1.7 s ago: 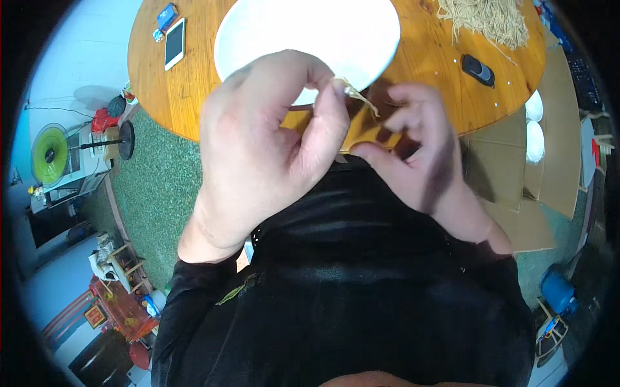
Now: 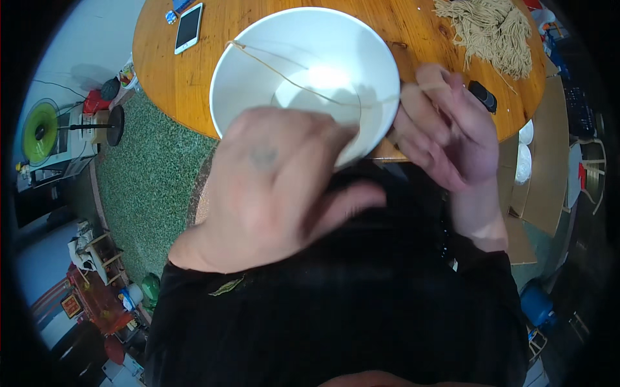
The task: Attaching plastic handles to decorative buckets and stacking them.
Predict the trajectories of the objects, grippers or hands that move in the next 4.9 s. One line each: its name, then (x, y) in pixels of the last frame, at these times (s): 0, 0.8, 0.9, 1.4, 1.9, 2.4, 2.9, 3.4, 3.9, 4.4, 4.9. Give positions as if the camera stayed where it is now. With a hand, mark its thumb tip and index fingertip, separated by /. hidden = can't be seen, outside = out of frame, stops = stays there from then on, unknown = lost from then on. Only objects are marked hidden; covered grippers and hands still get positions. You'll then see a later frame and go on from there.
orange Halloween paper bucket: (304, 87) (300, 46) (299, 49) (309, 59) (291, 55) (304, 45) (315, 52) (310, 52) (313, 46) (288, 34) (288, 34)
beige twine handle: (325, 98) (364, 47) (372, 38) (390, 32) (366, 29) (363, 33) (360, 45) (359, 56) (357, 66) (388, 32) (374, 52)
left hand: (358, 186)/(350, 129) (299, 88)/(303, 69) (303, 88)/(304, 68) (268, 80)/(277, 53) (271, 110)/(261, 101) (292, 88)/(295, 81) (291, 92)/(298, 79) (306, 78)/(295, 69) (322, 76)/(306, 43) (361, 114)/(357, 84) (332, 118)/(313, 101)
right hand: (459, 73)/(448, 107) (392, 54)/(357, 62) (400, 43)/(368, 54) (452, 60)/(402, 61) (416, 30)/(372, 46) (397, 31)/(364, 46) (378, 27)/(346, 42) (368, 23)/(339, 38) (403, 29)/(381, 46) (415, 41)/(399, 56) (339, 148)/(328, 113)

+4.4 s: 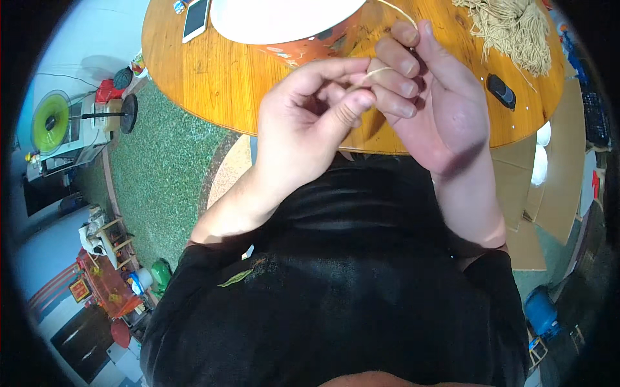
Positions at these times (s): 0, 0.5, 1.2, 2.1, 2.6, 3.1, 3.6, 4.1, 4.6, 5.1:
orange Halloween paper bucket: (291, 21) (291, 21) (300, 19) (305, 20) (322, 25) (312, 34) (314, 13) (308, 9) (327, 17) (314, 7)
beige twine handle: (399, 14) (385, 35) (374, 11) (377, 18) (380, 12) (375, 7) outside (344, 33) (348, 26) (366, 16)
left hand: (370, 102)/(367, 70) (339, 105)/(319, 87) (299, 52)/(302, 24) (316, 61)/(316, 33) (302, 2)/outside (316, 43)/(341, 37) (332, 7)/(341, 4) (332, 25)/(329, 30) (323, 15)/(328, 16) (332, 45)/(343, 27)
right hand: (430, 25)/(412, 40) (346, 138)/(335, 100) (335, 53)/(345, 54) (338, 52)/(348, 57) (342, 51)/(346, 56) (339, 49)/(348, 51) (347, 48)/(363, 47) (352, 63)/(379, 65) (365, 36)/(386, 7) (370, 32)/(372, 13)

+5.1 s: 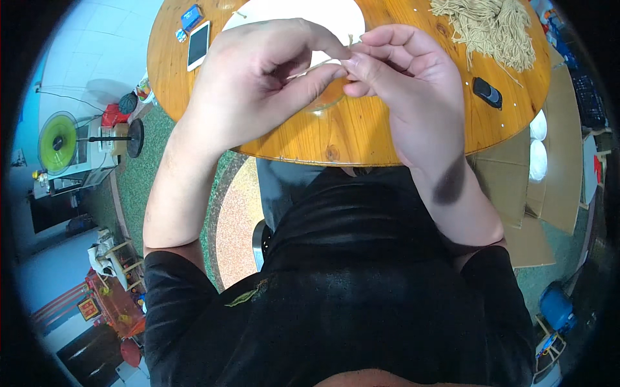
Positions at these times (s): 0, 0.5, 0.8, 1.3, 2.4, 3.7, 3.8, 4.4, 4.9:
orange Halloween paper bucket: (305, 39) (315, 31) (321, 28) (329, 43) (319, 49) (330, 38) (332, 45) (331, 74) (342, 85)
beige twine handle: (350, 43) (351, 43) (350, 60) (347, 61) (341, 62) (346, 44) (347, 46) (387, 38) (425, 40)
left hand: (324, 71)/(331, 55) (327, 67)/(338, 53) (332, 65)/(333, 51) (313, 58)/(317, 58) (324, 17)/(317, 32) (312, 25)/(306, 3) (327, 26)/outside (413, 10)/outside (397, 94)/(426, 69)
right hand: (354, 57)/(355, 39) (358, 66)/(357, 37) (356, 74)/(370, 33) (367, 62)/(369, 56) (352, 87)/(359, 86) (369, 42)/(360, 38) (367, 42)/(357, 42) (374, 69)/(368, 68) (417, 64)/(400, 58)

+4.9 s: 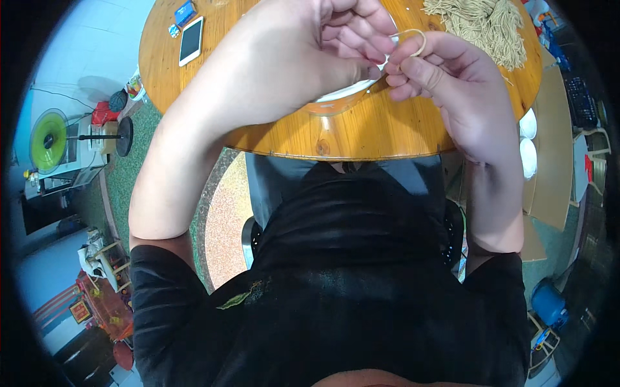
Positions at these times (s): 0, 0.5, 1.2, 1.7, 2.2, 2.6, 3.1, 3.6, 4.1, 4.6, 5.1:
orange Halloween paper bucket: (334, 77) (350, 78) (344, 73) (345, 75) (344, 78) (339, 76) (346, 78) (345, 79) (344, 83) (338, 76) (310, 46)
beige twine handle: (417, 35) (435, 46) (436, 50) (437, 53) (427, 61) (416, 67) (413, 65) (415, 63) (415, 67) (414, 66) (406, 72)
left hand: (388, 85)/(418, 60) (389, 69)/(404, 48) (416, 80)/(430, 51) (416, 83)/(433, 54) (419, 84)/(427, 57) (412, 81)/(425, 63) (417, 63)/(433, 51) (409, 68)/(425, 36) (409, 73)/(426, 33) (376, 56)/(385, 28) (371, 61)/(376, 34)
right hand: (408, 58)/(391, 53) (426, 67)/(409, 57) (420, 74)/(411, 62) (425, 77)/(418, 65) (418, 84)/(416, 69) (414, 76)/(422, 70) (402, 79)/(415, 83) (406, 77)/(420, 77) (413, 80)/(446, 73) (425, 83)/(455, 78) (408, 88)/(450, 76)

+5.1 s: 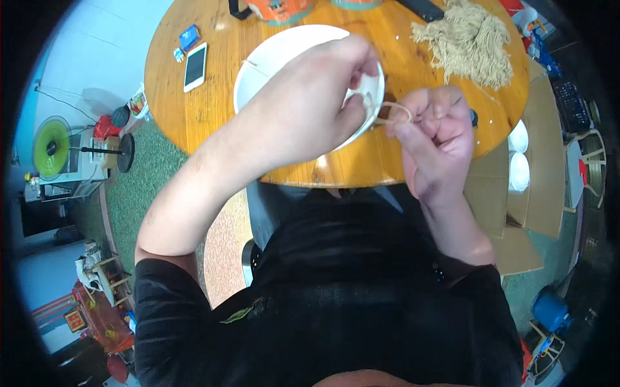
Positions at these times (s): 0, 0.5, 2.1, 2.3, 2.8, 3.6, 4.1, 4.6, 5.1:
orange Halloween paper bucket: (310, 87) (323, 76) (276, 50) (280, 29) (269, 48) (298, 65) outside outside outside
orange Halloween paper bucket: (356, 3) (356, 3) (499, 23) (495, 27) (395, 15) (362, 33) outside outside outside
beige twine handle: (393, 109) (408, 120) (197, 78) (184, 64) (200, 67) (265, 56) hidden hidden hidden
left hand: (363, 100)/(367, 76) (354, 164)/(358, 137) (218, 86)/(226, 69) (209, 75)/(216, 51) (231, 87)/(238, 62) (289, 66)/(307, 43) (341, 136)/(318, 90) (338, 137)/(327, 114) (339, 135)/(329, 112)
right hand: (395, 124)/(432, 111) (362, 192)/(430, 76) (478, 34)/(446, 12) (463, 43)/(417, 32) (441, 22)/(388, 6) (334, 102)/(366, 46) outside outside unknown

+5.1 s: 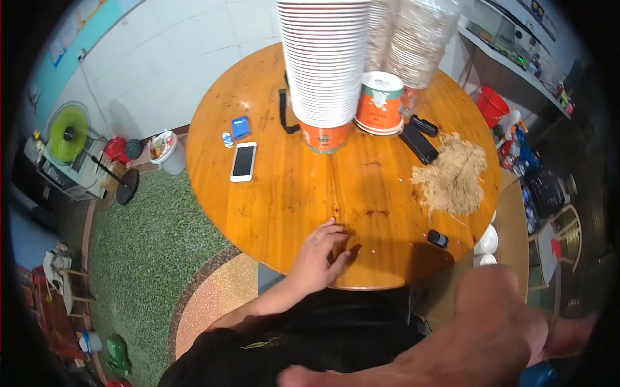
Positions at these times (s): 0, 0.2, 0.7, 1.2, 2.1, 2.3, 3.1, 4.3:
orange paper bucket without handle: hidden outside outside outside (401, 82) (363, 204) (336, 213) (336, 202)
left hand: (348, 253)/(344, 237) (353, 254)/(350, 238) (344, 253)/(341, 239) (342, 252)/(338, 240) (339, 254)/(335, 240) (312, 258)/(297, 243) (316, 259)/(326, 242) (338, 242)/(334, 231)
right hand: (559, 291)/(498, 286) (558, 347)/(519, 354) (342, 22)/(353, 28) (320, 5)/(330, 8) (502, 104)/(496, 108) (394, 236)/(390, 228) (435, 241)/(440, 249) (403, 227)/(406, 225)

